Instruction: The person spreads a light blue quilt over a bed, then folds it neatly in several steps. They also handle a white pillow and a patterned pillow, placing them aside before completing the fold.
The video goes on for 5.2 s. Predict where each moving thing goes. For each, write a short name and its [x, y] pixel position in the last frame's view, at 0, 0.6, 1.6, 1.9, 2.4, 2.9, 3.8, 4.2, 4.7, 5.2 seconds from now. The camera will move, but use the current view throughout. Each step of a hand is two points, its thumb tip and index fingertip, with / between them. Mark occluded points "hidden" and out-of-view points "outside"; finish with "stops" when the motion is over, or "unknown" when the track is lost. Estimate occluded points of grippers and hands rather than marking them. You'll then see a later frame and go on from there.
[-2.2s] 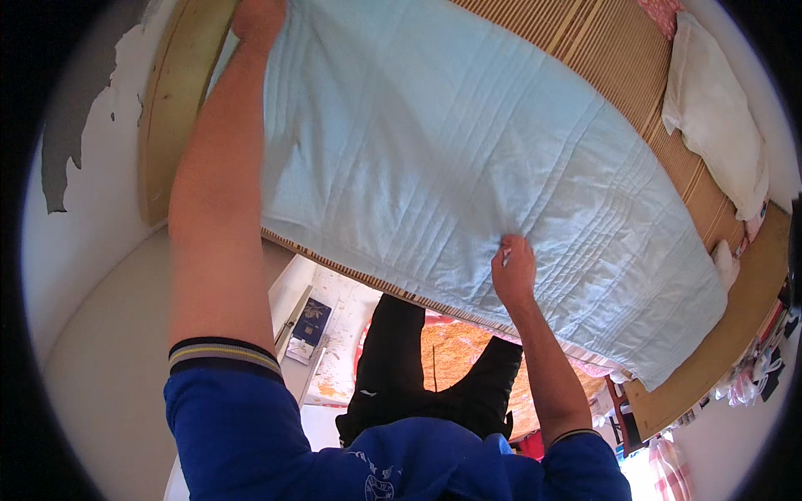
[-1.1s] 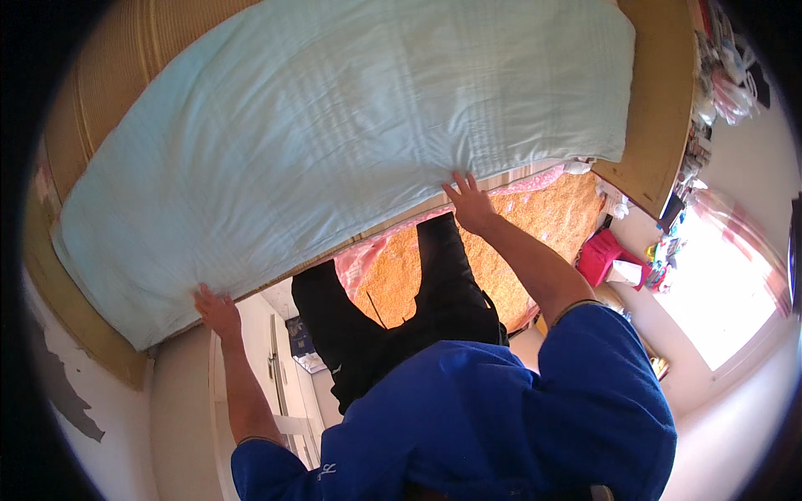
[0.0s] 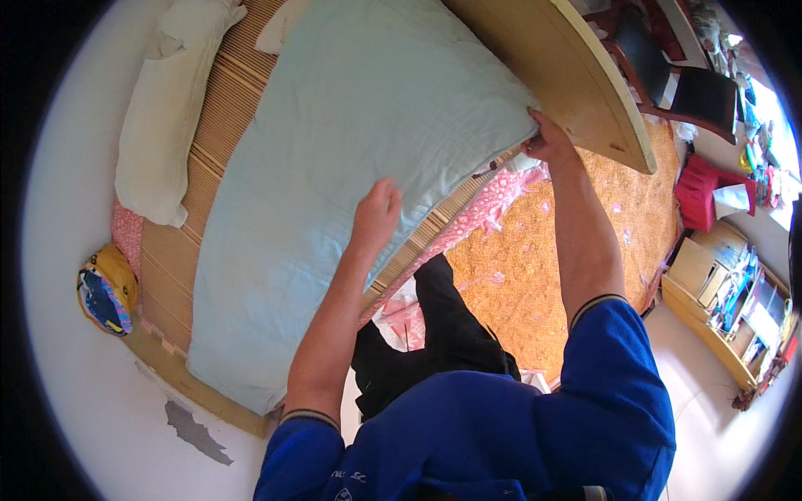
light blue quilt: [307, 194] [322, 199] [297, 255] [294, 251] [288, 251] [310, 232] [310, 240] [307, 244] [282, 288] [265, 318]
left hand: [398, 196]/[391, 183] [435, 40]/[419, 65] [321, 241]/[310, 238] [303, 221]/[295, 218] [304, 186]/[286, 156] [324, 201]/[326, 199] [363, 224]/[360, 221] [374, 232]/[366, 235] [328, 334]/[329, 333] [266, 397]/[268, 401]
right hand: [529, 108]/[524, 118] [434, 179]/[440, 154] [383, 274]/[370, 252] [403, 196]/[403, 168] [436, 157]/[434, 151] [439, 141]/[450, 148] [431, 176]/[445, 162] [441, 168]/[454, 154] [469, 181]/[477, 171] [324, 353]/[327, 345]

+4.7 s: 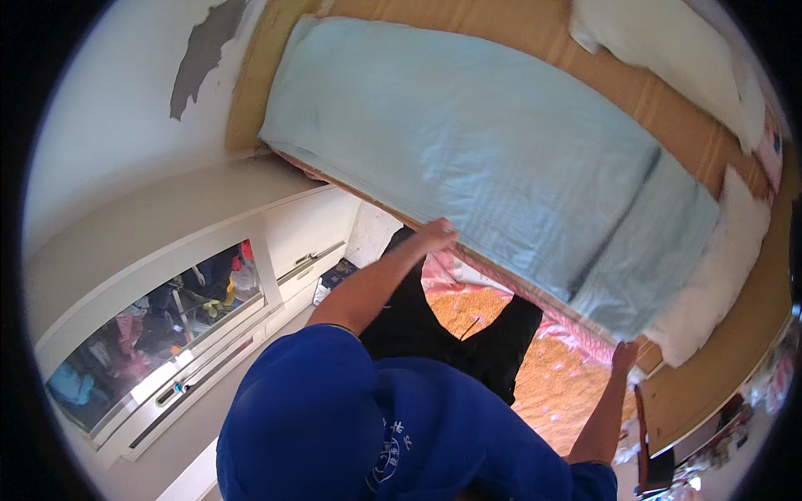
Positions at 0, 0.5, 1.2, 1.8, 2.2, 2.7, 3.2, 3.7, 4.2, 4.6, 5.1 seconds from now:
light blue quilt: [501, 163] [440, 130] [435, 114] [415, 112] [454, 131] [460, 126] [450, 134] [452, 134] [454, 137] [505, 159] [539, 175]
left hand: [458, 231]/[450, 225] [293, 132]/[285, 135] [295, 116]/[288, 116] [300, 108]/[299, 102] [391, 145]/[393, 141] [377, 147]/[375, 132] [324, 147]/[320, 141] [331, 149]/[326, 146] [343, 112]/[341, 105] [444, 167]/[446, 122] [426, 173]/[409, 148]
right hand: [620, 341]/[625, 343] [464, 251]/[470, 249] [461, 250]/[472, 251] [405, 177]/[417, 179] [381, 112]/[403, 115] [405, 132]/[409, 134] [391, 157]/[396, 160] [409, 144]/[419, 137] [394, 99]/[418, 87] [477, 128]/[468, 127] [506, 186]/[514, 187]

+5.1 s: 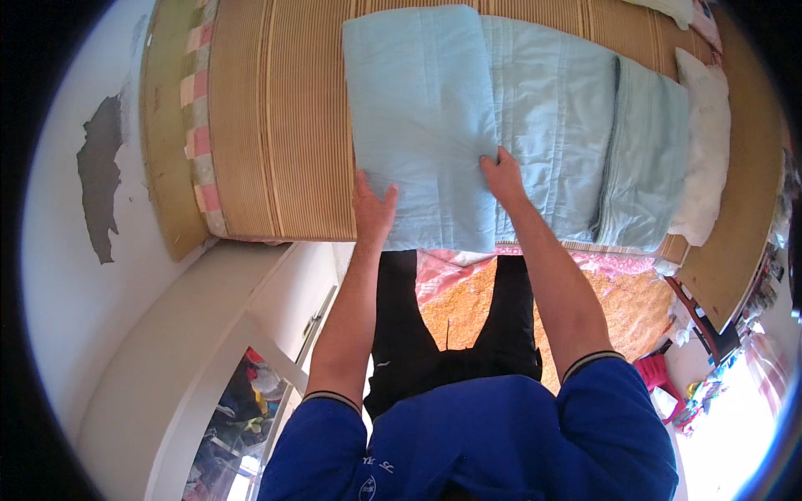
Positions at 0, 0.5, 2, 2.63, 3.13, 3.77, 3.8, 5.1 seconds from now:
light blue quilt: [508, 132] [514, 137] [556, 143] [546, 136] [501, 127] [503, 139] stops
left hand: [393, 187]/[360, 170] [394, 193]/[363, 180] [619, 183]/[607, 159] [579, 170]/[572, 170] [535, 141]/[523, 144] [535, 201]/[521, 194] [535, 202]/[521, 196] [532, 227]/[517, 225]
right hand: [482, 159]/[488, 155] [489, 154]/[494, 155] [659, 207]/[661, 207] [620, 211]/[629, 205] [567, 218]/[588, 196] [603, 228]/[604, 220] [602, 229]/[604, 220] [562, 238]/[569, 216]

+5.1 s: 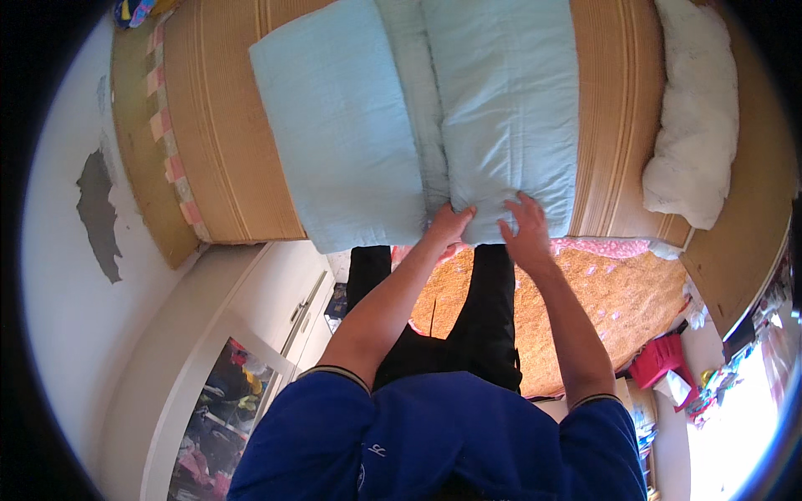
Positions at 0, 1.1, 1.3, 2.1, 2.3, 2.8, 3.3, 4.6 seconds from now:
light blue quilt: [426, 119] [283, 145] [274, 147] [321, 134] [328, 133] [339, 138] [317, 133] [334, 114]
left hand: [473, 211]/[462, 209] [269, 190]/[289, 179] [280, 193]/[290, 174] [322, 209]/[315, 201] [300, 170]/[301, 163] [309, 152]/[315, 151] [270, 154]/[262, 150] [339, 105]/[331, 102]
right hand: [506, 223]/[514, 196] [331, 196]/[335, 173] [350, 146]/[368, 110] [346, 178]/[349, 139] [387, 158]/[418, 125] [419, 137]/[446, 138] [409, 120]/[430, 120] [487, 18]/[500, 7]

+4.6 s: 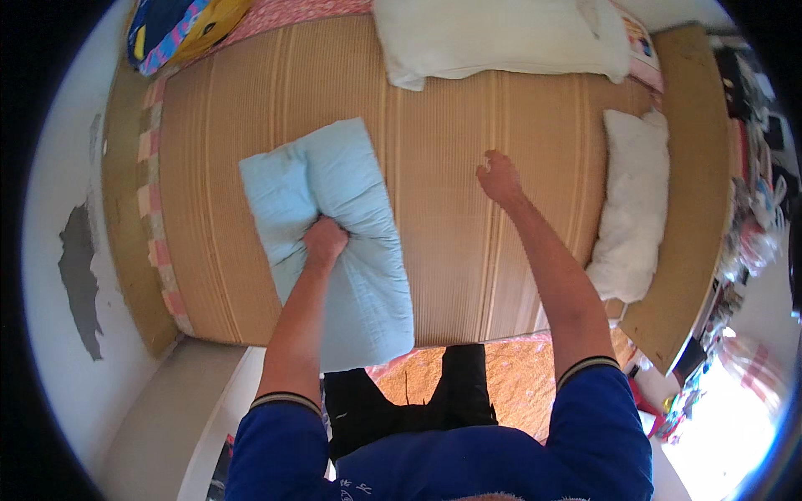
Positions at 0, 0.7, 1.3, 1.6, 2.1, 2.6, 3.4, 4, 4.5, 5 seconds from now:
light blue quilt: [338, 244] [331, 241] [337, 242] [333, 244] [359, 244] stops
white pillow: [633, 207] [633, 207] [633, 207] [633, 207] [633, 207] [627, 217] [715, 321] [646, 242] [640, 251] [639, 253]
cream pillow with red floral pattern: [499, 35] [474, 20] [601, 174] [627, 254] [521, 219] [522, 227] [687, 283] [579, 281] [589, 306] [583, 273]
left hand: [338, 231]/[328, 225] [345, 233]/[341, 232] [336, 220]/[329, 221] [336, 230]/[326, 220] [472, 228]/[454, 212] [474, 234]/[466, 223] [677, 267]/[678, 253] [568, 228]/[555, 227] [619, 197]/[610, 191] [602, 197]/[587, 193]
right hand: [475, 167]/[485, 153] [459, 53]/[456, 63] [704, 168]/[710, 149] [579, 306]/[589, 294] [524, 284]/[530, 268] [619, 238]/[629, 233] [741, 328]/[753, 317] [638, 298]/[647, 292] [629, 319]/[638, 312] [619, 285]/[628, 279]

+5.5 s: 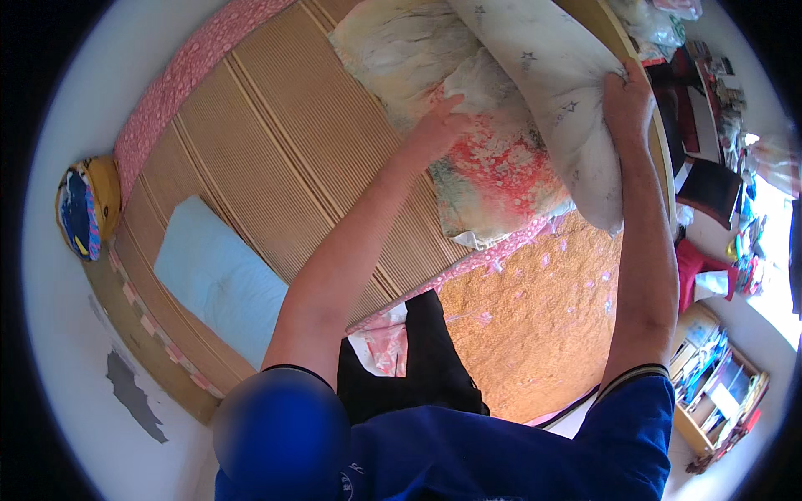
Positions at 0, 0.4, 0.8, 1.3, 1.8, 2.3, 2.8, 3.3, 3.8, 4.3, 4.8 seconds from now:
light blue quilt: [223, 278] [223, 278] [223, 278] [236, 288] [241, 288] [249, 283] [286, 323] [325, 323] [276, 265] [297, 254] [287, 250]
white pillow: [564, 94] [482, 89] [488, 86] [494, 88] stops
left hand: [473, 117]/[461, 96] [496, 175]/[485, 164] [445, 218]/[440, 205] [236, 318]/[233, 316] [256, 335]/[251, 334] [257, 331]/[256, 334] [274, 358]/[284, 349] [270, 369]/[293, 351] [278, 351]/[275, 346] [323, 341]/[305, 330] [347, 316]/[329, 297]
right hand: [611, 79]/[615, 67] [497, 162]/[501, 136] [508, 152]/[524, 118] [384, 233]/[385, 209] [307, 309]/[320, 281] [302, 308]/[313, 281] [314, 323]/[330, 302] [377, 285]/[397, 251] [355, 294]/[363, 253] [469, 292]/[476, 269] [400, 289]/[376, 276]

